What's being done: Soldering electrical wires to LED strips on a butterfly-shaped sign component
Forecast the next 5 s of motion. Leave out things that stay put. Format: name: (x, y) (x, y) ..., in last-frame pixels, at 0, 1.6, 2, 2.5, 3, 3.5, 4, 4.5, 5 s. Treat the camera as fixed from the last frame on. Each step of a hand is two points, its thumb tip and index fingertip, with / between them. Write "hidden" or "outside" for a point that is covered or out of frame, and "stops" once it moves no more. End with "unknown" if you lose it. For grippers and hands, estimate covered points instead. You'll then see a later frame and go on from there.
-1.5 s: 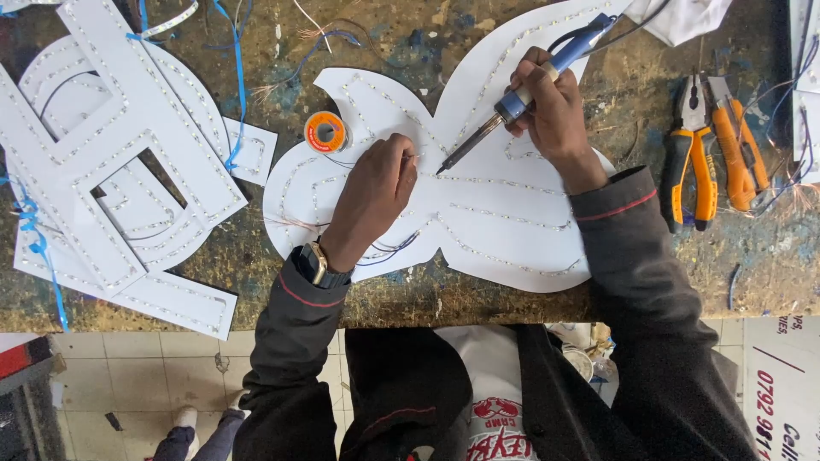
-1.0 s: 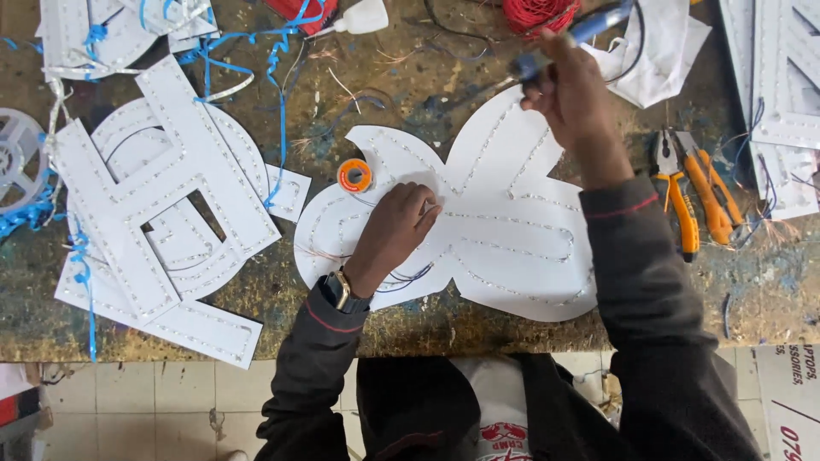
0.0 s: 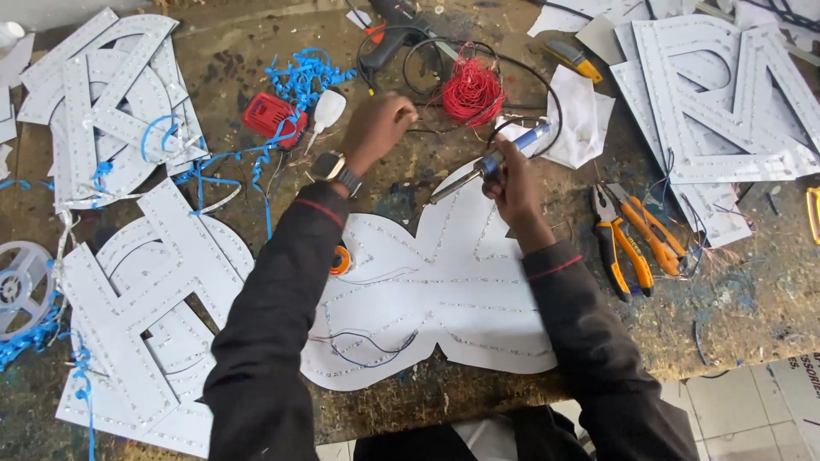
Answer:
blue-handled soldering iron: (492, 163) (554, 130) (456, 130) (430, 144) (431, 150) stops
bundle of red wire: (473, 92) outside (251, 127) (250, 223) (288, 245) (272, 282) (289, 326) stops
orange utility knife: (647, 228) (647, 228) (647, 228) (647, 228) (647, 228) (647, 228) (647, 228) (646, 225) (685, 211)
left hand: (414, 112)/(412, 118) outside (238, 147)/(233, 133) (248, 254)/(243, 243) (288, 271)/(282, 254) (287, 302)/(273, 285) (293, 352)/(245, 347) (409, 328)/(409, 330) (401, 318)/(403, 321)
right hand: (499, 134)/(488, 157) (577, 114)/(552, 112) (472, 102)/(460, 123) (431, 124)/(432, 141) (422, 145)/(449, 157) (394, 361)/(376, 356) (427, 330)/(431, 330) (606, 234)/(610, 230) (661, 230)/(673, 233)

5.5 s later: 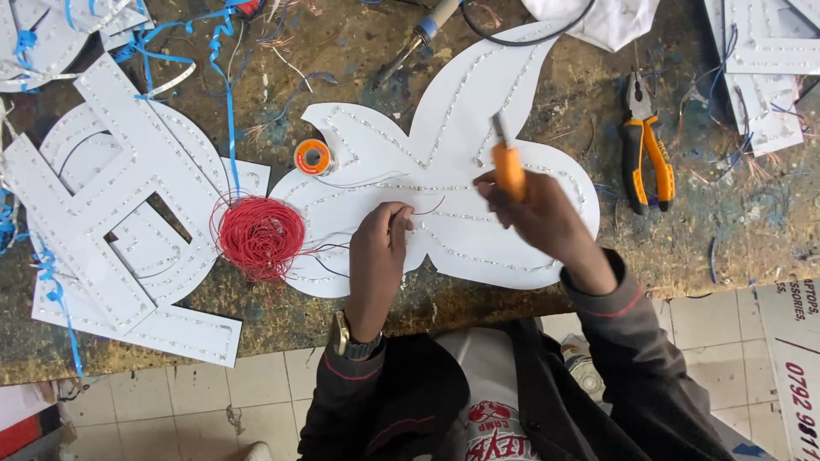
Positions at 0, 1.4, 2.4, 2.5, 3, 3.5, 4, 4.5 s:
orange utility knife: (509, 169) (437, 158) (445, 140) (452, 162) (434, 234) (444, 241) (475, 228) (449, 224)
left hand: (401, 212)/(410, 213) (418, 195)/(418, 191) (398, 193)/(400, 188) (394, 192)/(397, 186) (398, 196)/(400, 193) (403, 201)/(410, 200) (375, 206)/(382, 188) (401, 214)/(397, 200)
right hand: (486, 193)/(485, 188) (434, 168)/(436, 158) (435, 150)/(433, 152) (448, 160)/(443, 174) (419, 195)/(408, 215) (424, 193)/(421, 227) (453, 175)/(447, 218) (428, 205)/(426, 210)

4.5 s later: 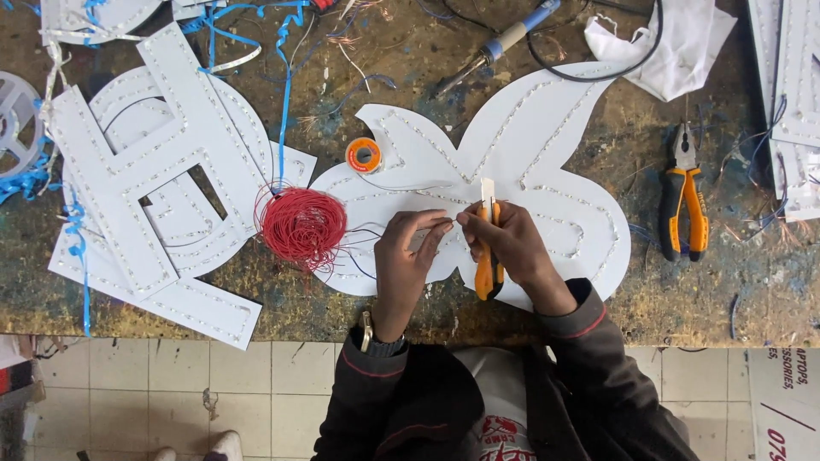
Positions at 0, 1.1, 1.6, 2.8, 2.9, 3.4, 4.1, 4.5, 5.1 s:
orange utility knife: (487, 241) (447, 278) (449, 279) (591, 166) (585, 147) (621, 180) stops
short red wire piece: hidden hidden hidden (448, 223) (451, 225) (454, 231) (457, 239) (438, 232) (475, 254)
left hand: (445, 224)/(443, 210) (397, 227)/(399, 208) (397, 228)/(398, 212) (442, 220)/(446, 212) (443, 222)/(446, 215) (446, 230)/(443, 225) (446, 241)/(447, 248) (450, 239)/(446, 243) (466, 268)/(474, 269)
right hand: (468, 220)/(464, 224) (424, 215)/(415, 250) (416, 220)/(418, 258) (567, 164)/(588, 167) (548, 178)/(565, 162) (455, 236)/(457, 233) (471, 248)/(468, 241) (472, 248)/(468, 238) (492, 251)/(489, 241)

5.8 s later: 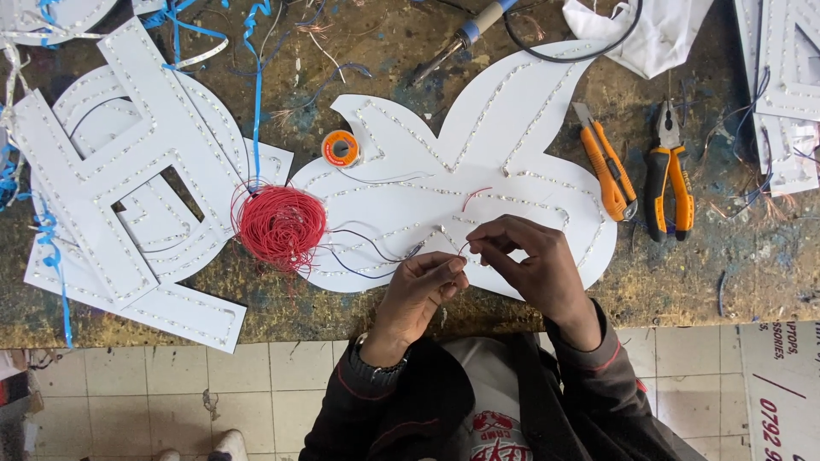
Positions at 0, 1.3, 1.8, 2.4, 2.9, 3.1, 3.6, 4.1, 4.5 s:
short red wire piece: (473, 193) (473, 193) (473, 193) (476, 191) (479, 233) (479, 237) (478, 247) (477, 257) hidden
short red wire piece: (463, 248) (470, 255) hidden hidden (414, 211) stops
left hand: (456, 262)/(466, 262) (470, 261)/(478, 279) (478, 310)/(457, 324) (426, 206)/(422, 193) (474, 245)/(477, 236) (469, 260)/(478, 250) (469, 272)/(477, 263) (468, 278)/(482, 269) (454, 265)/(470, 275)
right hand: (474, 248)/(470, 237) (479, 260)/(470, 254) (485, 265)/(491, 262) (499, 192)/(495, 186) (482, 233)/(481, 230) (479, 246)/(477, 243) (480, 263)/(487, 269) (487, 258)/(495, 260) (486, 258)/(473, 248)

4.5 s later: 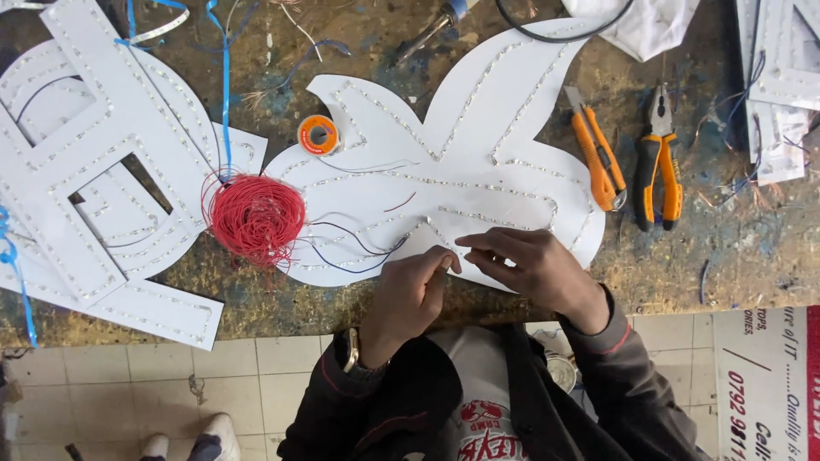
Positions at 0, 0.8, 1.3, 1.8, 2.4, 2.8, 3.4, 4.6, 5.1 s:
blue-handled soldering iron: (456, 8) (456, 8) (456, 8) (456, 8) (456, 8) (456, 8) (456, 8) (480, 80) (478, 88)
short red wire piece: hidden hidden hidden (428, 247) (425, 248) (432, 250) hidden (419, 197) (427, 177)
left hand: (443, 260)/(460, 271) (446, 267)/(453, 260) (429, 279)/(451, 269) (403, 232)/(419, 226) (413, 234)/(419, 233) (422, 234)/(433, 235) (419, 275)/(437, 271) (415, 205)/(416, 199) (421, 187)/(422, 182)
right hand: (476, 254)/(464, 243) (462, 253)/(461, 253) (546, 189)/(539, 194) (438, 258)/(436, 245) (430, 253)/(428, 246) (438, 256)/(440, 256) (569, 190)/(570, 204) (487, 54)/(486, 66) (477, 61)/(474, 88)

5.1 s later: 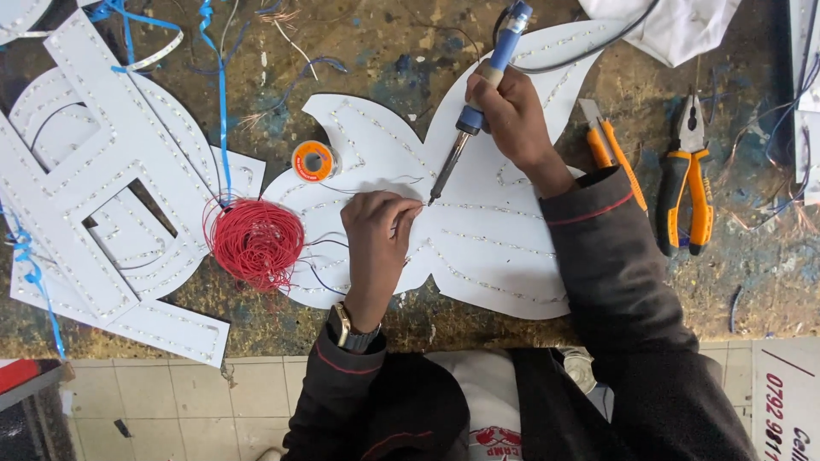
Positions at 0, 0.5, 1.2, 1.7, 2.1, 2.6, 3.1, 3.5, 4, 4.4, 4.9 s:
blue-handled soldering iron: (474, 113) (468, 118) (491, 116) (476, 125) (478, 122) (477, 124) (477, 124) (478, 124) (478, 124) (479, 123) (498, 108)
right hand: (474, 81)/(473, 107) (470, 86)/(468, 106) (503, 75)/(485, 103) (480, 90)/(481, 112) (486, 86)/(488, 107) (477, 91)/(478, 108) (480, 93)/(475, 107) (478, 92)/(475, 107) (480, 93)/(473, 105) (479, 89)/(477, 106) (502, 73)/(503, 87)

